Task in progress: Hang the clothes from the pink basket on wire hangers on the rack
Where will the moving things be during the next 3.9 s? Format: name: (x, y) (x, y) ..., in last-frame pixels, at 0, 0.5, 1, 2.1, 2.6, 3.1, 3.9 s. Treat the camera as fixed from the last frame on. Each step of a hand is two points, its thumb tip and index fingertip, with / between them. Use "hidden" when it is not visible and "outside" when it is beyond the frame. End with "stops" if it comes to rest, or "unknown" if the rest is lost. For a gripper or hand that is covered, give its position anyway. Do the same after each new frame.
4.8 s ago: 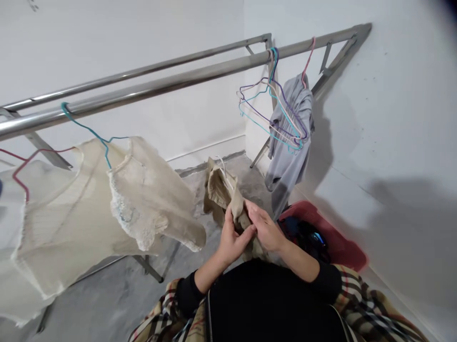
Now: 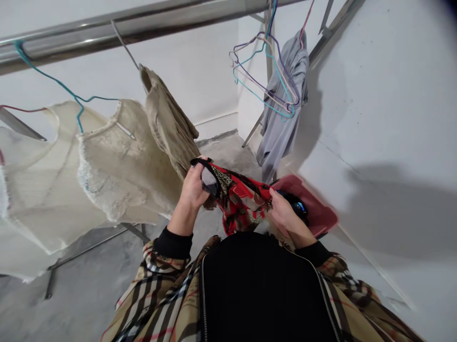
red patterned top: (239, 198) (232, 192) (235, 180) (260, 172) (265, 171) (261, 172) (254, 170)
left hand: (204, 159)/(206, 160) (201, 142)/(203, 143) (226, 133)/(225, 133) (215, 158)/(214, 160) (229, 172)/(222, 167) (207, 164)/(207, 155) (193, 170)/(195, 164)
right hand: (268, 188)/(261, 187) (267, 178)/(267, 174) (254, 180)/(251, 181) (293, 137)/(287, 141) (302, 126)/(294, 132) (301, 131)/(296, 136) (306, 134)/(303, 137)

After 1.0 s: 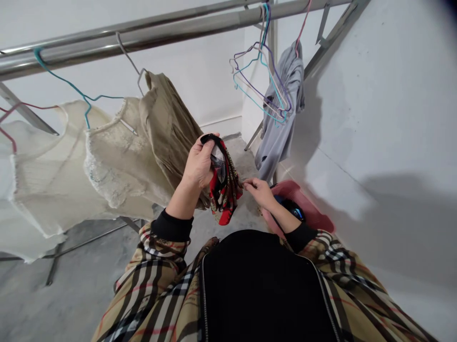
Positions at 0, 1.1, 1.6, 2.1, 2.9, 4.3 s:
red patterned top: (224, 181) (250, 174) (254, 173) (251, 174) (245, 172) (222, 188)
left hand: (214, 135)/(214, 135) (207, 159)/(206, 161) (218, 173)/(213, 167) (200, 164)/(201, 155) (188, 169)/(191, 164) (210, 149)/(210, 146)
right hand: (246, 183)/(243, 183) (282, 142)/(277, 145) (291, 132)/(284, 137) (290, 136)/(286, 141) (296, 140)/(294, 142) (251, 205)/(246, 204)

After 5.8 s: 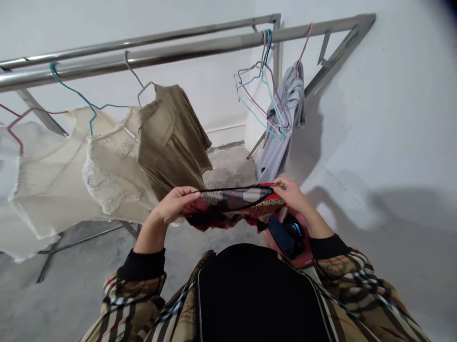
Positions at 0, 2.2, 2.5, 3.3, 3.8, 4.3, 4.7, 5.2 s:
red patterned top: (232, 207) (200, 197) (214, 205) (211, 208) (213, 214) (216, 212) (225, 207) (219, 209)
pale pink wire hanger: (262, 95) (243, 209) (237, 203) (246, 182) (258, 181) (223, 185) (228, 188) (221, 189)
left hand: (202, 196)/(201, 198) (195, 176)/(203, 168) (214, 192)/(218, 176) (203, 181)/(209, 177) (209, 184)/(215, 178) (183, 194)/(186, 189) (185, 198)/(189, 191) (188, 195)/(191, 193)
right hand: (271, 187)/(272, 188) (256, 213)/(251, 222) (241, 202)/(239, 213) (265, 197)/(278, 187) (227, 212)/(225, 208) (263, 193)/(261, 193) (271, 188)/(271, 186) (271, 198)/(267, 193)

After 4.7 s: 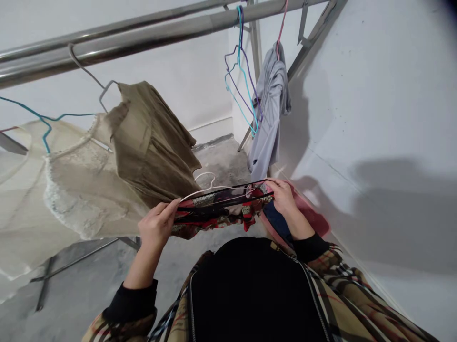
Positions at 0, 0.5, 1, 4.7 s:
red patterned top: (220, 209) (215, 212) (246, 202) (191, 142)
pale pink wire hanger: (220, 190) (213, 192) (230, 156) (167, 83)
left hand: (175, 206)/(179, 199) (177, 204)/(181, 201) (185, 206)/(177, 193) (244, 185)/(251, 192)
right hand: (265, 182)/(264, 180) (265, 194)/(261, 188) (297, 181)/(288, 185) (270, 212)/(260, 211)

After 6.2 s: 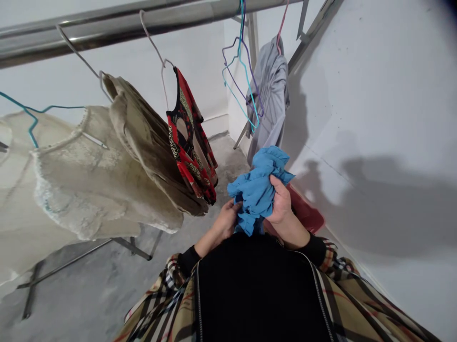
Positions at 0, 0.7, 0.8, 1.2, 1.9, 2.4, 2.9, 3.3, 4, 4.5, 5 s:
blue ruffled garment: (258, 188) (218, 205) (220, 208) (217, 216) (219, 211) (234, 205) (246, 210) (256, 214) (246, 213) (244, 221) (222, 212)
turquoise wire hanger: (241, 87) (241, 87) (241, 87) (242, 82) (247, 117) (252, 178) (262, 173) (256, 173) (265, 181) (271, 187) (282, 211)
left hand: (245, 200)/(244, 197) (202, 180)/(202, 184) (204, 182)/(203, 187) (202, 189)/(204, 193) (206, 205)/(206, 184) (225, 202)/(227, 181) (233, 202)/(229, 187) (250, 213)/(245, 200) (236, 199)/(237, 199) (239, 214)/(239, 214) (218, 189)/(224, 190)
right hand: (269, 173)/(257, 175) (255, 199)/(253, 196) (263, 173)/(259, 171) (247, 121)/(252, 113) (261, 177)/(258, 175) (243, 209)/(246, 189) (265, 190)/(256, 186) (261, 194)/(250, 191) (271, 193)/(261, 191) (275, 200)/(275, 206) (302, 209)/(302, 225)

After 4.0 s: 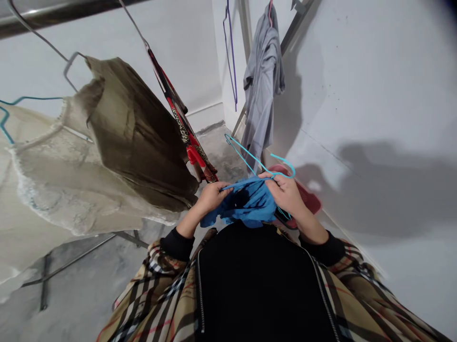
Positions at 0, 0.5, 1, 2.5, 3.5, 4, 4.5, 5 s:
blue ruffled garment: (243, 201) (240, 209) (219, 201) (242, 197) (242, 192) stops
turquoise wire hanger: (261, 169) (266, 174) (277, 195) (273, 181) (232, 177) (236, 175) (248, 173) (239, 176)
left hand: (232, 189)/(233, 188) (235, 202)/(236, 203) (214, 179)/(220, 180) (230, 193)/(236, 186) (202, 192)/(206, 187) (208, 187)/(214, 183) (190, 175)/(194, 172) (198, 174)/(199, 168)
right hand: (266, 180)/(257, 178) (271, 187)/(271, 192) (298, 194)/(298, 210) (248, 195)/(248, 189) (280, 186)/(278, 176) (268, 183)/(274, 189) (279, 180)/(284, 188) (271, 186)/(276, 194)

